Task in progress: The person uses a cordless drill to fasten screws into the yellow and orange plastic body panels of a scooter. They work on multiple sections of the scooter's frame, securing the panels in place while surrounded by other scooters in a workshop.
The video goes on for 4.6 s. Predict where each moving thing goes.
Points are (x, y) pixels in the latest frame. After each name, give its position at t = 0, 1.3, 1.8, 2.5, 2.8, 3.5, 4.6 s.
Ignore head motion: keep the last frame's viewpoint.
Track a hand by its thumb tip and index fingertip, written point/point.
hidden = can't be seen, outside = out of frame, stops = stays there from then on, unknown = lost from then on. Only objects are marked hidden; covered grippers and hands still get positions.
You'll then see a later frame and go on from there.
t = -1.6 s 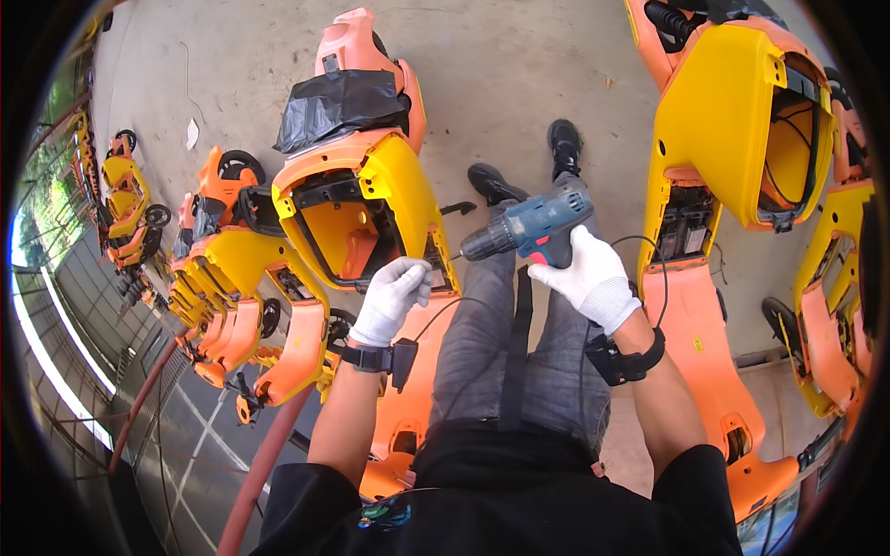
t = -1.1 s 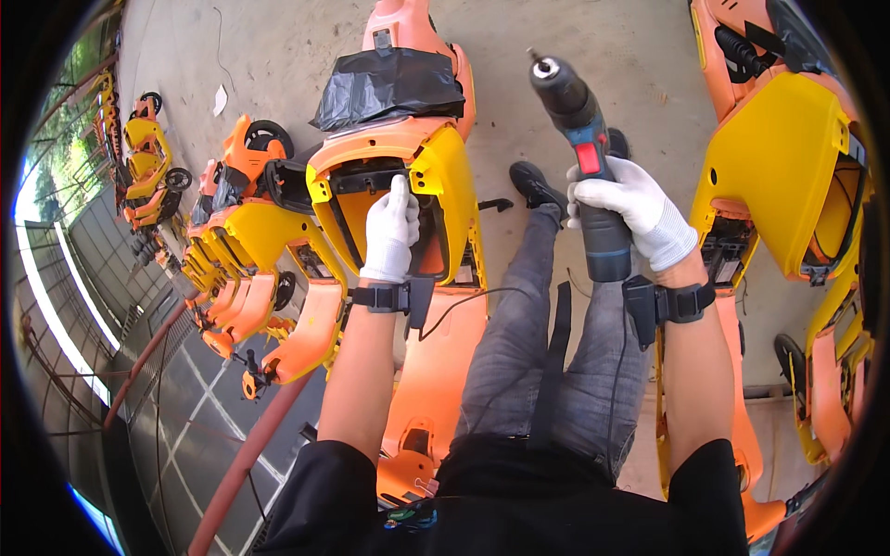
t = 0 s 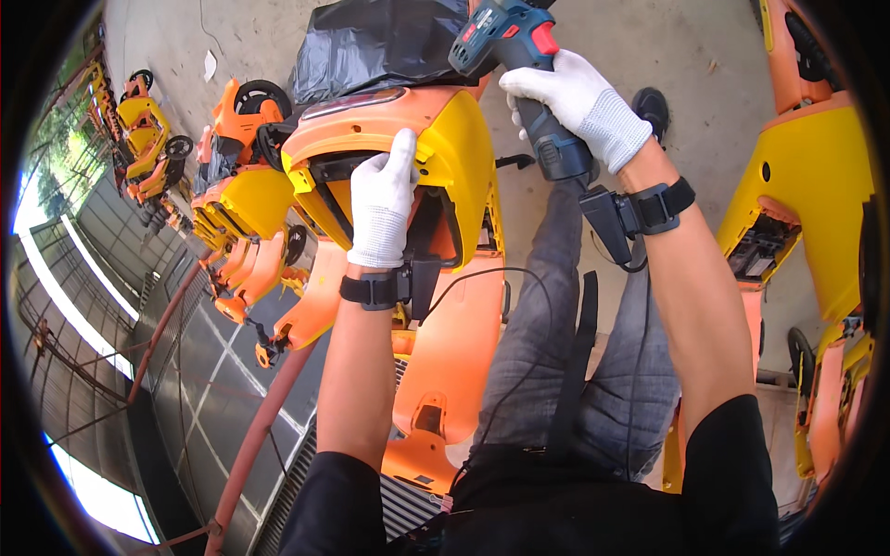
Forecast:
blue cordless drill: (517, 49) (605, 108) (696, 107) (674, 29) (651, 2) (636, 77) (631, 93)
left hand: (405, 133)/(415, 177) (380, 141)/(381, 181) (525, 219)/(539, 222) (576, 45)/(592, 53) (559, 59)/(568, 46) (526, 100)/(530, 85) (515, 98)/(523, 104)
right hand: (506, 82)/(511, 93) (586, 115)/(588, 134) (668, 124)/(665, 119) (654, 45)/(649, 36) (629, 12)/outside (619, 102)/(605, 78) (620, 126)/(613, 110)

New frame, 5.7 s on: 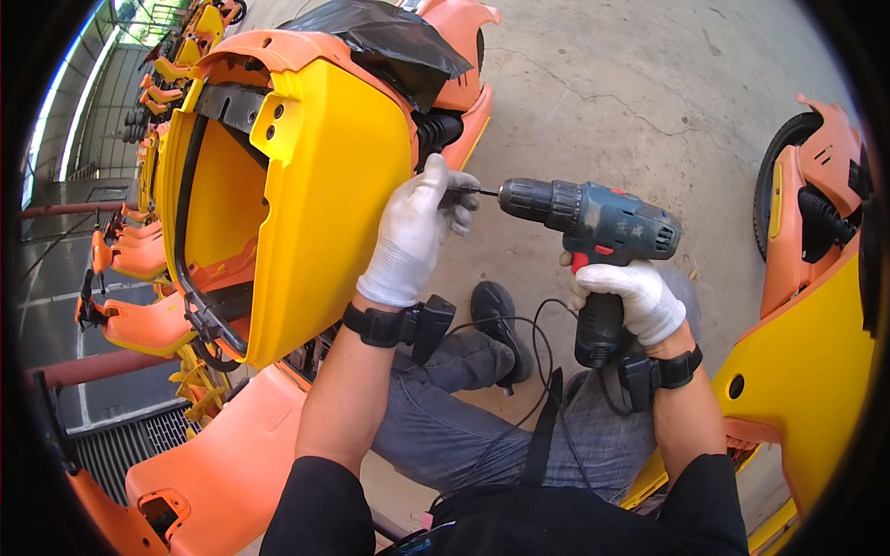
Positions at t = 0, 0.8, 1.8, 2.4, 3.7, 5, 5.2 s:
blue cordless drill: (605, 229) (623, 221) (605, 238) (607, 242) (567, 185) (548, 162) (548, 162)
small black screw: (467, 189) (499, 132) (478, 175) (477, 178) (427, 115) (410, 123) (410, 122)
left hand: (434, 156)/(471, 183) (450, 244)/(459, 242) (380, 266)/(381, 251) (377, 268)/(380, 252) (400, 259)/(408, 238) (422, 249)/(430, 241) (422, 246)/(430, 238)
right hand: (585, 276)/(571, 254) (609, 256)/(583, 238) (587, 283)/(574, 273) (587, 289)/(568, 276) (538, 225)/(526, 212) (520, 206)/(519, 202) (521, 204)/(523, 211)

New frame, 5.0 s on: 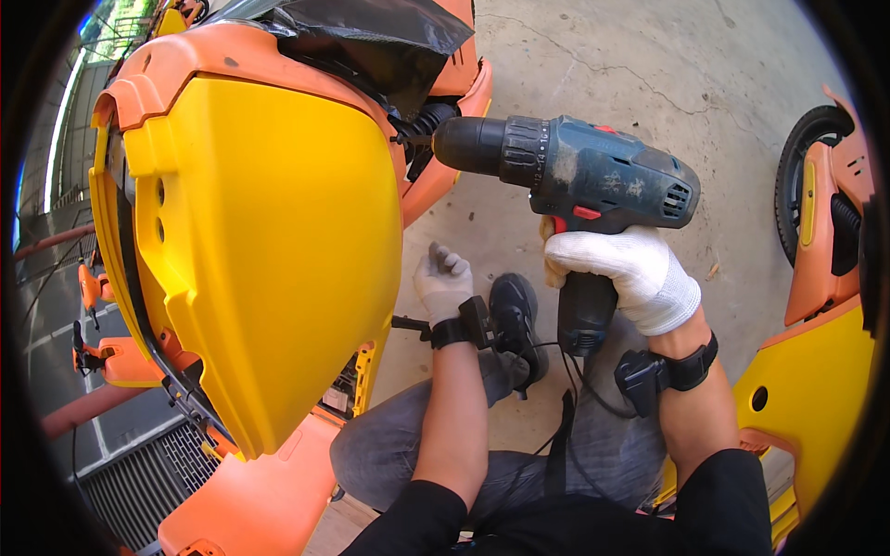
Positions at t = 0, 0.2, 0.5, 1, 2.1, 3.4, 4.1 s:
blue cordless drill: (591, 181) (591, 180) (584, 180) (578, 183) (731, 234) (733, 251) (734, 252)
small black screw: hidden hidden hidden hidden (575, 145) (547, 145) (603, 144)
left hand: (421, 253)/(429, 245) (420, 250)/(429, 241) (420, 249)/(429, 239) (423, 248)/(432, 235) (556, 145)/(548, 144) (542, 146)/(540, 142) (595, 139)/(602, 135)
right hand: (556, 246)/(550, 232) (557, 242)/(557, 245) (547, 245)/(545, 230) (535, 246)/(531, 235) (725, 256)/(727, 256) (729, 266)/(734, 264) (728, 261)/(733, 264)

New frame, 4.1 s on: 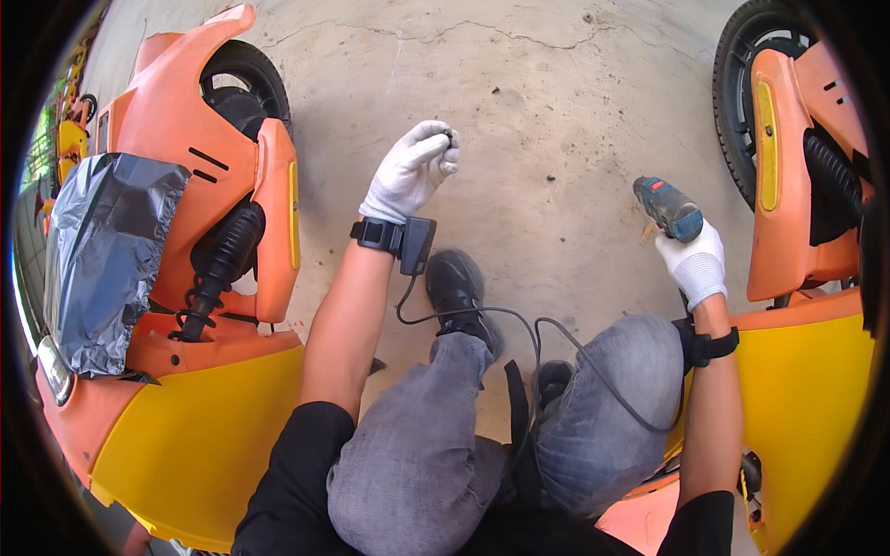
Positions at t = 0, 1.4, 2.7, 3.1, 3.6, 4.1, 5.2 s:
blue cordless drill: (669, 210) (665, 211) (595, 197) (554, 225) (559, 236) (488, 185) (428, 227)
small black screw: (451, 139) hidden (425, 236) (406, 246) (412, 253) (376, 258) (367, 204)
left hand: (437, 139)/(446, 128) (482, 90)/(483, 89) (414, 242)/(423, 231) (387, 250)/(405, 243) (395, 253)/(411, 255) (361, 261)/(374, 267) (297, 294)/(322, 301)
right hand: (662, 225)/(671, 222) (668, 230)/(669, 224) (583, 252)/(581, 230) (546, 291)/(538, 256) (549, 291)/(543, 265) (475, 240)/(511, 231) (437, 257)/(466, 263)

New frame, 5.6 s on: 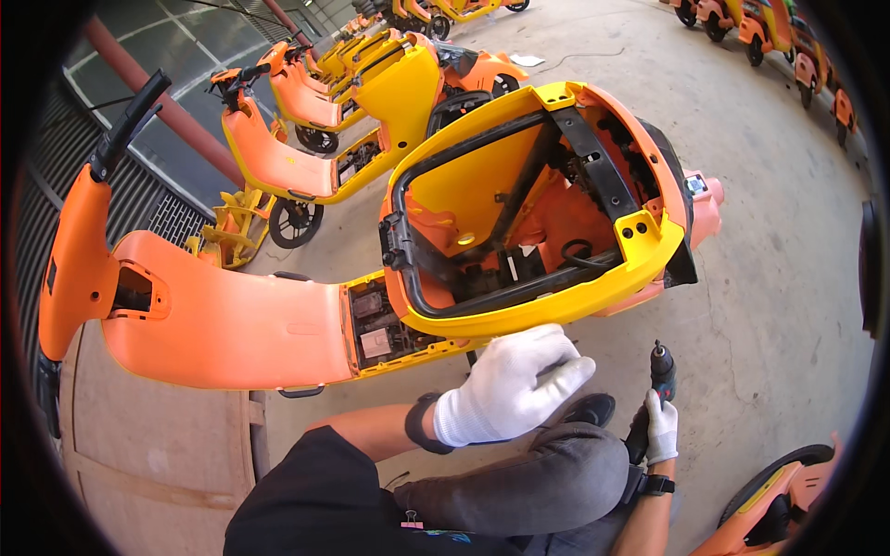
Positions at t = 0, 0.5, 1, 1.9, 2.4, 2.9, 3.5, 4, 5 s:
blue cordless drill: (662, 379) (661, 369) (659, 358) (627, 384) (583, 372) (562, 354) (558, 351) (557, 349) (555, 342)
small black screw: (656, 342) (656, 325) (656, 309) (596, 333) (548, 334) (540, 318) (541, 314) (541, 312) (536, 307)
left hand: (583, 366)/(572, 372) (818, 306)/(803, 307) (518, 315)/(483, 254) (525, 274)/(490, 251) (482, 201)/(450, 200) (482, 180)/(446, 140) (479, 145)/(440, 110) (481, 149)/(439, 110) (475, 143)/(442, 107)
right hand: (648, 391)/(644, 408) (659, 375)/(654, 385) (647, 365)/(639, 384) (610, 390)/(613, 404) (570, 380)/(574, 387) (551, 362)/(548, 369) (545, 359)/(541, 365) (546, 355)/(539, 365) (544, 352)/(541, 356)

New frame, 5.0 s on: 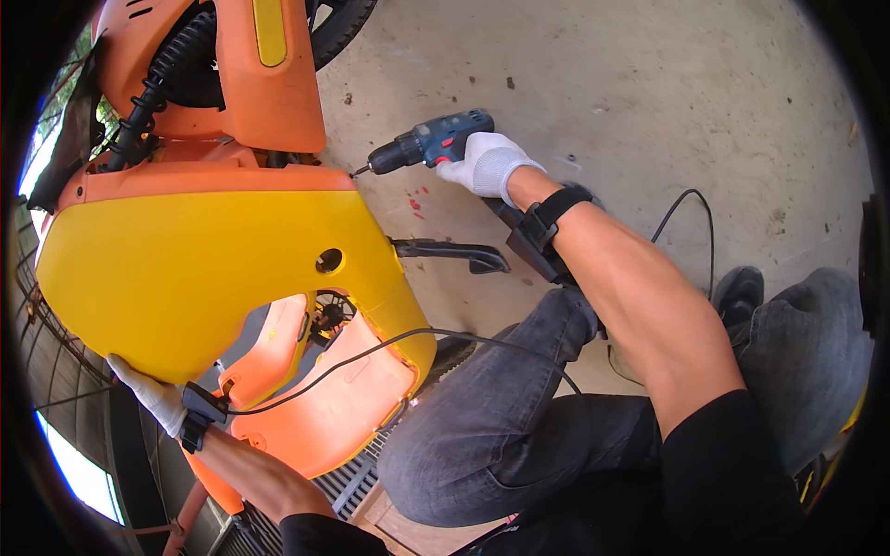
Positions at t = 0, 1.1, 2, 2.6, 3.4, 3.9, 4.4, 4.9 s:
blue cordless drill: (445, 140) (509, 42) hidden hidden hidden hidden hidden hidden
left hand: (108, 359)/(118, 332) (115, 356)/(126, 326) (144, 326)/(132, 313) (116, 362)/(140, 378) unknown
right hand: (443, 173)/(469, 167) (485, 91)/(528, 70) unknown

